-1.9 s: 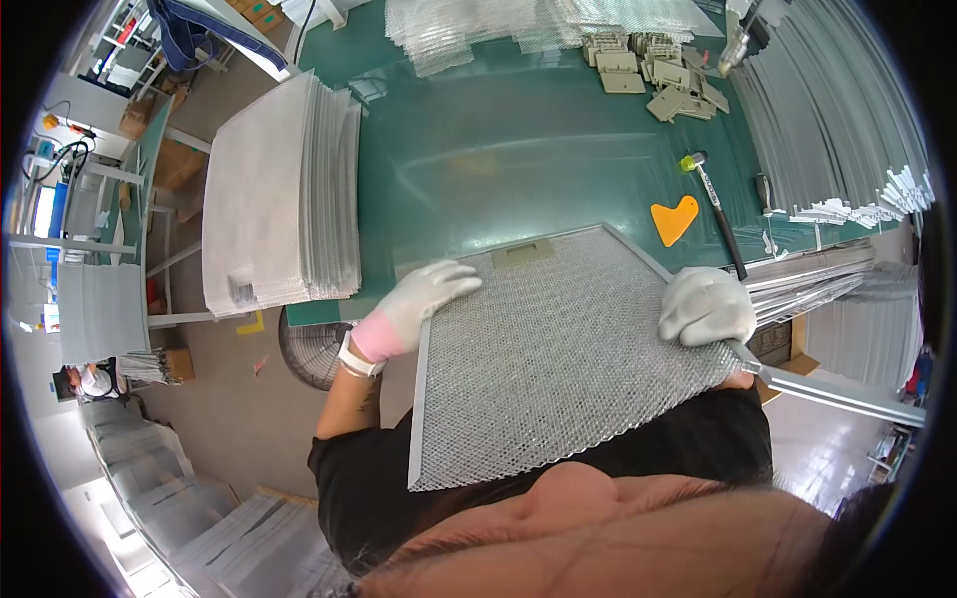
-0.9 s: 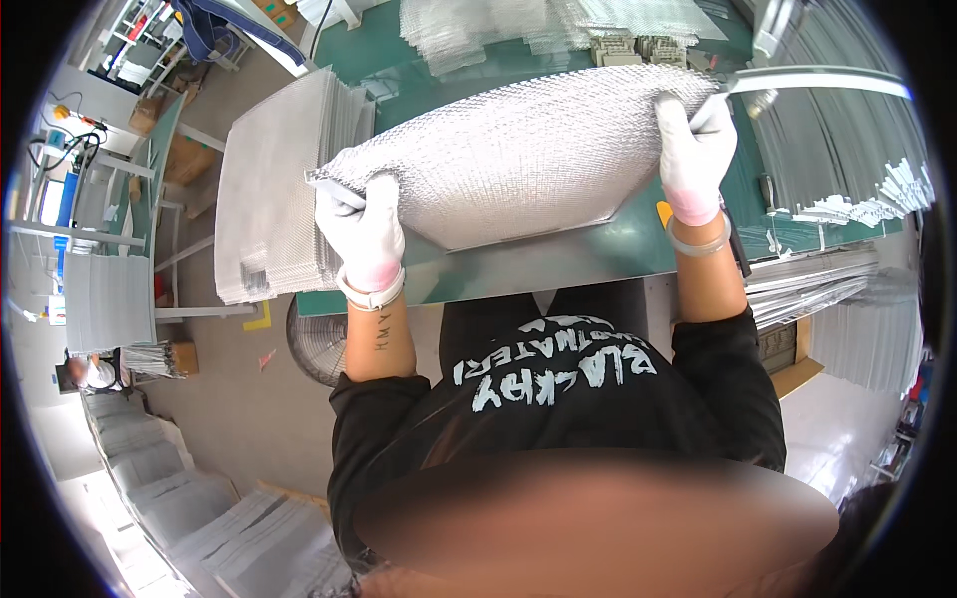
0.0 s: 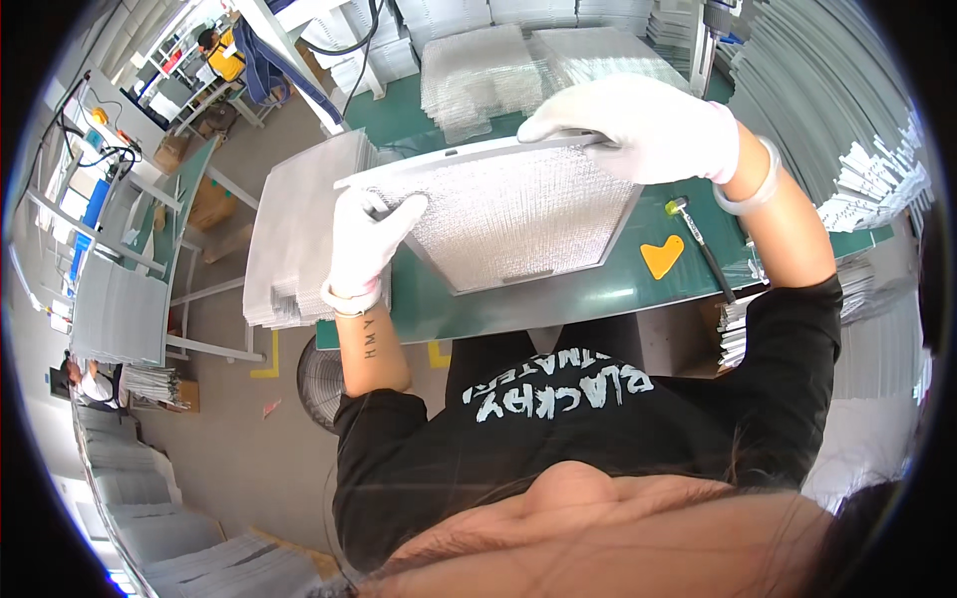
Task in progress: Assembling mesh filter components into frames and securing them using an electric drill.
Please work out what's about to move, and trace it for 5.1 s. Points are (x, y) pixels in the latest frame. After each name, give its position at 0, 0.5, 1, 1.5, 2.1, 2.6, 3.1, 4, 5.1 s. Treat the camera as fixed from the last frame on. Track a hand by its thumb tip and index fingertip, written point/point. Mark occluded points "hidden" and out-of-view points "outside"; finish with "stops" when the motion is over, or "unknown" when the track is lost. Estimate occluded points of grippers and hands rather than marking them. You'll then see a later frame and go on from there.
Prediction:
aluminium-framed mesh filter: (516, 212) (515, 219) (507, 212) (508, 219) (507, 227) (528, 236) (526, 239) (513, 183) (495, 177)
small mallet with yellow-green head: (700, 244) (700, 244) (700, 244) (700, 244) (700, 244) (700, 244) (700, 244) (700, 244) (738, 165)
left hand: (421, 197)/(419, 189) (414, 176)/(351, 163) (390, 178)/(361, 161) (391, 179)/(366, 163) (399, 190)/(369, 171) (398, 209)/(385, 187) (399, 210)/(390, 186) (374, 155)/(355, 125) (635, 164)/(625, 98)
right hand: (573, 146)/(559, 123) (547, 161)/(480, 146) (544, 154)/(472, 139) (547, 159)/(473, 146) (513, 156)/(471, 136) (500, 183)/(486, 164) (535, 175)/(488, 155) (701, 159)/(704, 136) (762, 235)/(752, 175)

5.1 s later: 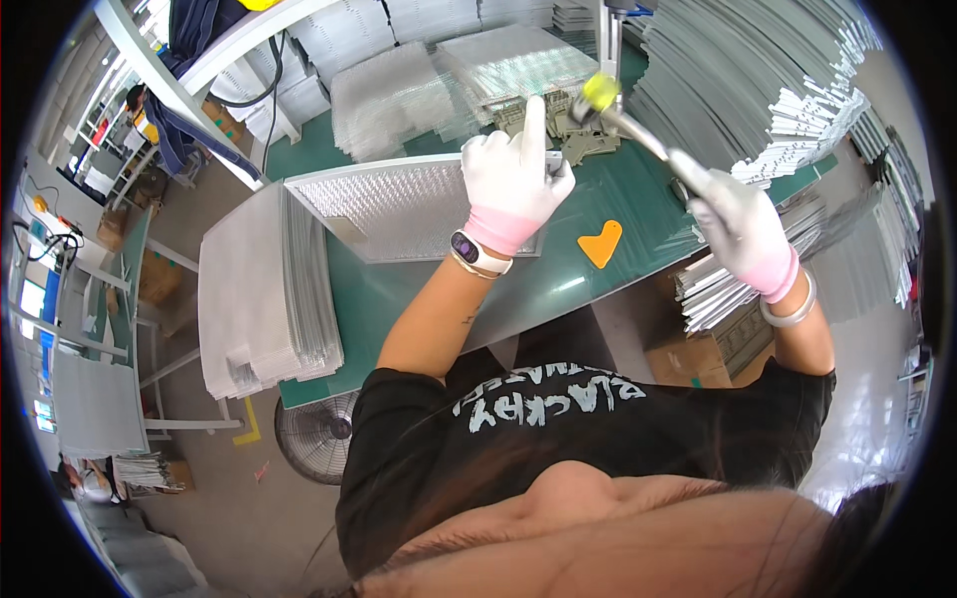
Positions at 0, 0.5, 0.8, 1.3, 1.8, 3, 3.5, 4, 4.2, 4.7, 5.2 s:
aluminium-framed mesh filter: (416, 206) (414, 207) (413, 210) (415, 204) (414, 203) (410, 197) (377, 183) (370, 168) (357, 161) hidden hidden
small mallet with yellow-green head: (658, 147) (633, 220) (619, 220) stops
orange electric drill with grey screw feeder: (613, 18) (613, 18) (613, 18) (524, 27) (515, 29) (465, 71) (468, 57) (483, 42) (490, 44) (451, 73) (418, 108)
left hand: (556, 162)/(533, 99) (569, 170)/(555, 113) (569, 173)/(543, 160) (566, 160)/(555, 149) (565, 165)/(545, 167) (557, 189)/(549, 171) (560, 195)/(556, 161) (556, 197)/(555, 163) (554, 196)/(551, 161) (560, 185)/(556, 159) (558, 189)/(553, 182)
right hand: (699, 206)/(678, 150) (659, 245)/(642, 219) outside outside outside outside outside outside outside outside (443, 21)/(348, 39)

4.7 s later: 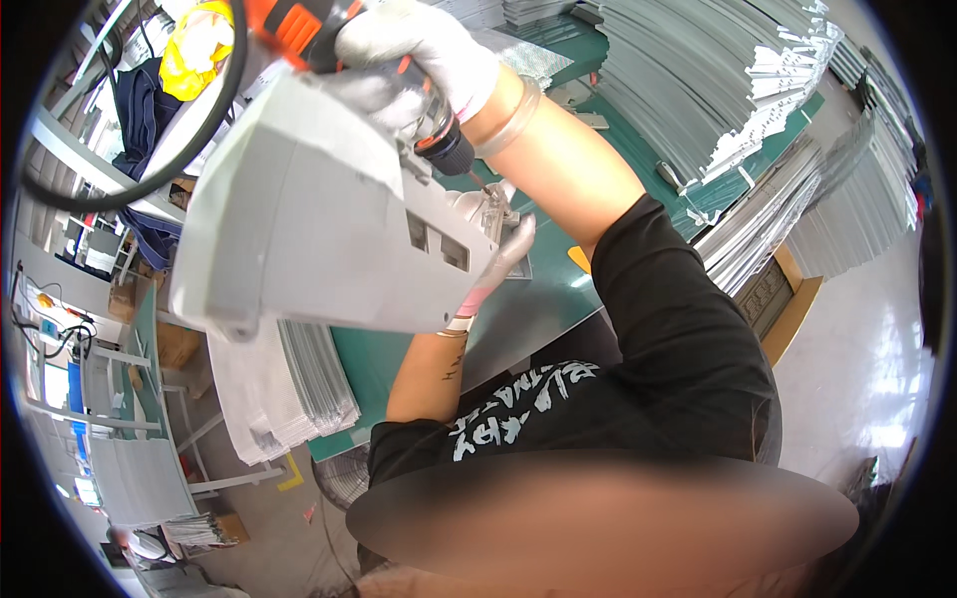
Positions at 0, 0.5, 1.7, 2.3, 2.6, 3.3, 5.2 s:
aluminium-framed mesh filter: hidden hidden (454, 331) (547, 366) (577, 385) (579, 374) (464, 274)
orange electric drill with grey screw feeder: (344, 172) (333, 204) (411, 94) (464, 143) (477, 211) (467, 240) hidden
left hand: (525, 216)/(514, 191) (524, 220)/(514, 217) (477, 428)/(476, 428) (516, 346)/(492, 345) (546, 372)/(539, 348) (546, 364)/(541, 343) (403, 200)/(385, 203)
right hand: (328, 49)/(270, 83) (312, 120)/(241, 158) outside outside (530, 72)/(491, 120) (529, 202)/(525, 218) unknown

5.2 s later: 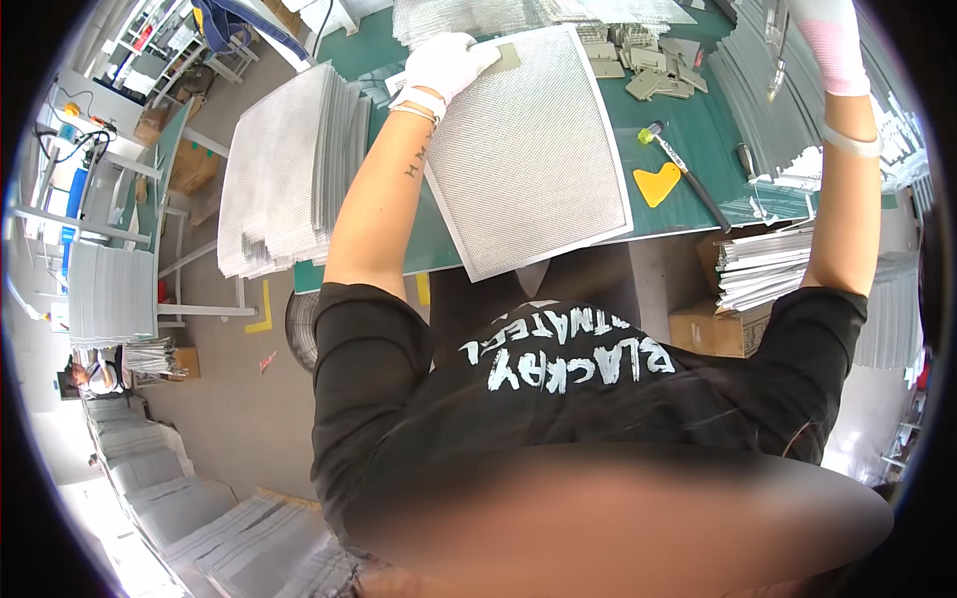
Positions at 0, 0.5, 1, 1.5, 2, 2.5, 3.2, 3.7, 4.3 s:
aluminium-framed mesh filter: (526, 149) (631, 192) hidden hidden hidden hidden hidden hidden hidden
fine notched mesh sheet: (272, 164) (272, 164) (272, 164) (273, 159) (430, 77) (518, 157) (517, 149) (517, 149) hidden
coarse notched mesh sheet: hidden hidden outside outside outside outside outside outside (508, 132)
left hand: (498, 55)/(474, 56) (553, 200)/(530, 133) (303, 214)/(272, 210) (253, 206)/(243, 210) (416, 254)/(368, 184) (487, 189)/(476, 154) (445, 33)/(409, 12) (400, 30)/(394, 23) (456, 214)/(427, 187)

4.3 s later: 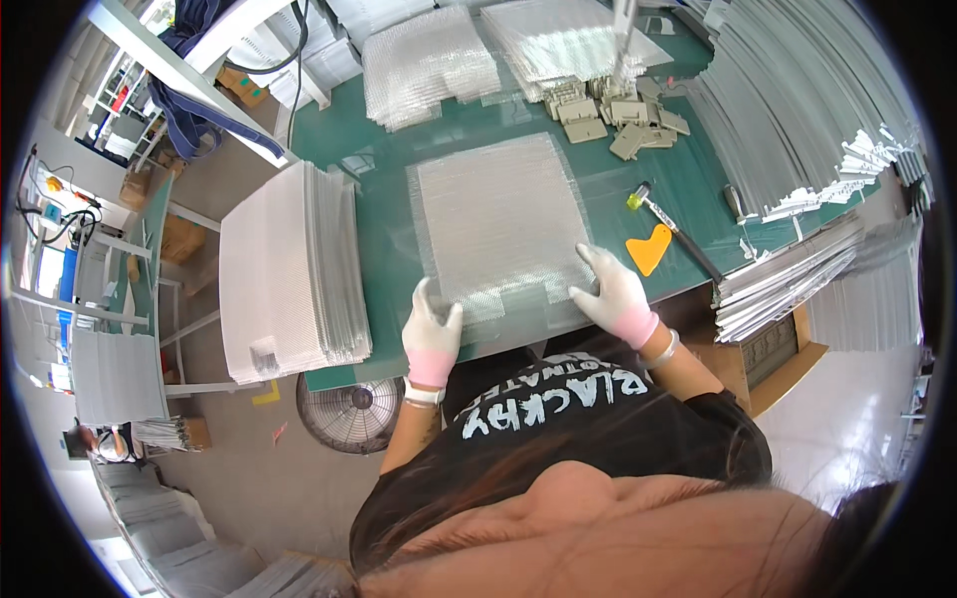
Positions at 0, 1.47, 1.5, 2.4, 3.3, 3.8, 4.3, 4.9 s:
shiny notched mesh sheet: (568, 36) (568, 36) (568, 36) (573, 36) (506, 215) (509, 220) (513, 226) (502, 263)
left hand: (457, 305)/(425, 280) (460, 285)/(441, 251) (461, 288)/(448, 251) (494, 306)/(477, 258) (477, 271)/(440, 236) (478, 272)/(444, 240) (471, 272)/(464, 227) (498, 361)/(516, 365)
right hand: (579, 287)/(582, 243) (580, 205)/(584, 187) (580, 178)/(585, 167) (608, 108)/(638, 71) (584, 256)/(598, 204) (579, 252)/(587, 220) (614, 146)/(629, 122) (588, 319)/(589, 308)

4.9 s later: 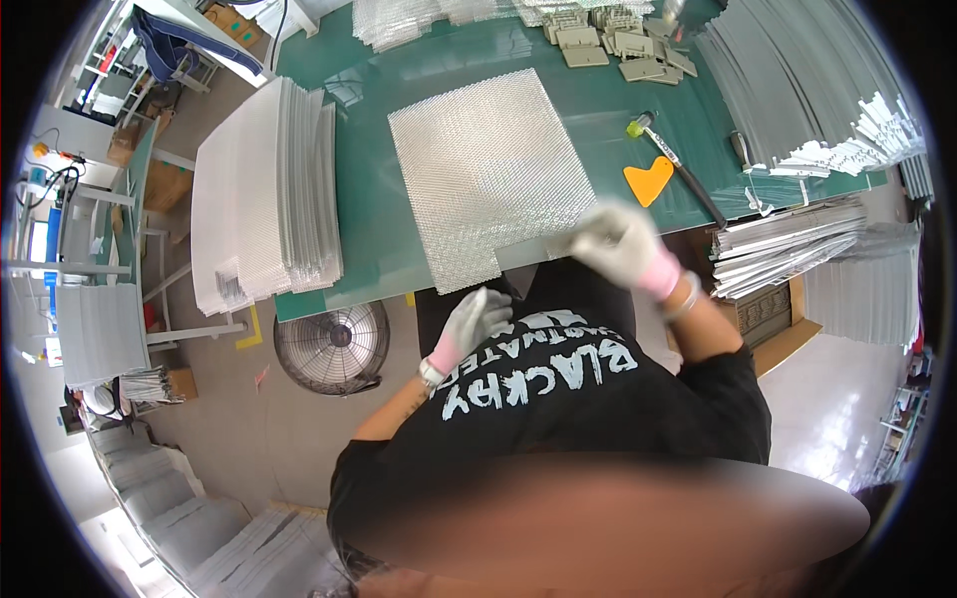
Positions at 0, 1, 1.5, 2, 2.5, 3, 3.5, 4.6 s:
shiny notched mesh sheet: (487, 176) (493, 197) (496, 198) (496, 195) (501, 200) (529, 211) (537, 213) (493, 157)
grey-beige plastic latch: (571, 239) (528, 278) (522, 295) (519, 291) (525, 284) (582, 296) (577, 292) (505, 219)
left hand: (479, 289)/(499, 296) (516, 283)/(526, 288) (506, 286)/(518, 296) (502, 285)/(516, 295) (484, 374)/(512, 353) (577, 272)/(583, 226) (570, 268)/(576, 227) (580, 274)/(582, 262)
right hand: (580, 246)/(582, 234) (528, 281)/(529, 289) (549, 270)/(539, 280) (549, 272)/(548, 284) (526, 294)/(511, 299) (605, 274)/(585, 273) (588, 257)/(578, 256) (574, 273)/(565, 262)

